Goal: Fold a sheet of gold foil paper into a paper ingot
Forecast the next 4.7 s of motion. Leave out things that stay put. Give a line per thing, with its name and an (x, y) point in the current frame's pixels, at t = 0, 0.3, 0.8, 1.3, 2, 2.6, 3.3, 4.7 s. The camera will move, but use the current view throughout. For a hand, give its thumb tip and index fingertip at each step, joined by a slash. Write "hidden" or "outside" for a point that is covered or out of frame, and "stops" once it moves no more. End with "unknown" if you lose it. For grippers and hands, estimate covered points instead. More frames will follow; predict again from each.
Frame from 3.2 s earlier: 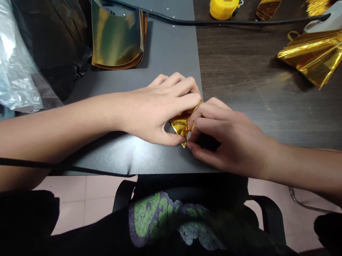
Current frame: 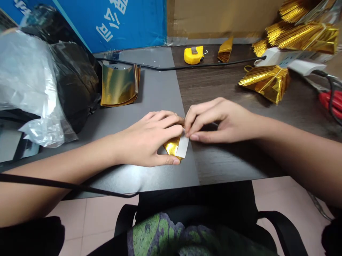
folded gold foil sheet: (177, 144) (179, 144) (182, 146) (183, 159) (186, 172) (185, 172) (185, 171) (177, 171)
left hand: (180, 161)/(180, 140) (173, 162)/(184, 139) (173, 158)/(171, 157) (172, 192)/(170, 175) (170, 182)/(166, 181) (171, 176)/(164, 180) (170, 172)/(159, 183) (162, 169)/(153, 172)
right hand: (192, 141)/(190, 144) (193, 134)/(190, 138) (198, 139)/(190, 142) (207, 187)/(200, 166) (207, 180)/(209, 183) (205, 174)/(210, 179) (204, 170)/(210, 174) (184, 190)/(178, 168)

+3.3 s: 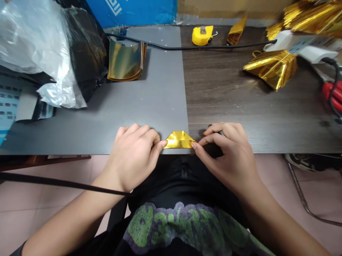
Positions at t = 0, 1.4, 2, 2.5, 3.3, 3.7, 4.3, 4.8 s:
folded gold foil sheet: (179, 141) (172, 142) (173, 141) (180, 155) (238, 69) (229, 77) (220, 68) (212, 68)
banded bundle of folded gold ingots: (273, 68) (273, 68) (273, 68) (273, 68) (273, 68) (267, 63) (233, 57) (227, 60)
left hand: (166, 141)/(155, 149) (159, 139)/(151, 141) (164, 154)/(165, 144) (163, 154)/(168, 155) (239, 78)/(227, 81) (226, 82)/(222, 84) (213, 74)/(220, 72) (214, 71)/(209, 75)
right hand: (195, 141)/(201, 145) (176, 158)/(172, 138) (174, 159)/(172, 138) (199, 158)/(189, 157) (246, 74)/(246, 59) (260, 74)/(280, 44) (230, 65)/(228, 42) (223, 68)/(221, 44)

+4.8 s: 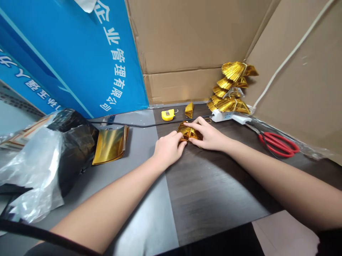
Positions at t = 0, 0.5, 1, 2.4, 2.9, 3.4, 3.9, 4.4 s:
left hand: (184, 142)/(181, 143) (181, 140)/(178, 144) (184, 141)/(179, 144) (182, 142)/(181, 140) (186, 141)/(186, 138) (183, 140)/(182, 137) stops

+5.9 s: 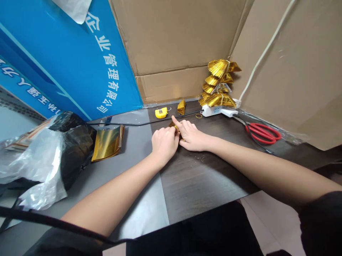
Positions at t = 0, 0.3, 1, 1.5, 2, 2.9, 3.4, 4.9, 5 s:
left hand: (176, 133)/(174, 137) (176, 132)/(175, 134) (171, 132)/(172, 134) (172, 131)/(172, 132) (171, 131)/(171, 132) (176, 136)/(173, 135) (174, 134)/(174, 135) (178, 134)/(169, 120) (178, 134)/(170, 120)
right hand: (179, 139)/(170, 118) (178, 139)/(169, 119) (176, 137)/(170, 122) (176, 141)/(169, 122) (177, 140)/(169, 123) (177, 136)/(175, 117) (179, 137)/(171, 121) (178, 139)/(175, 115) (177, 139)/(176, 112)

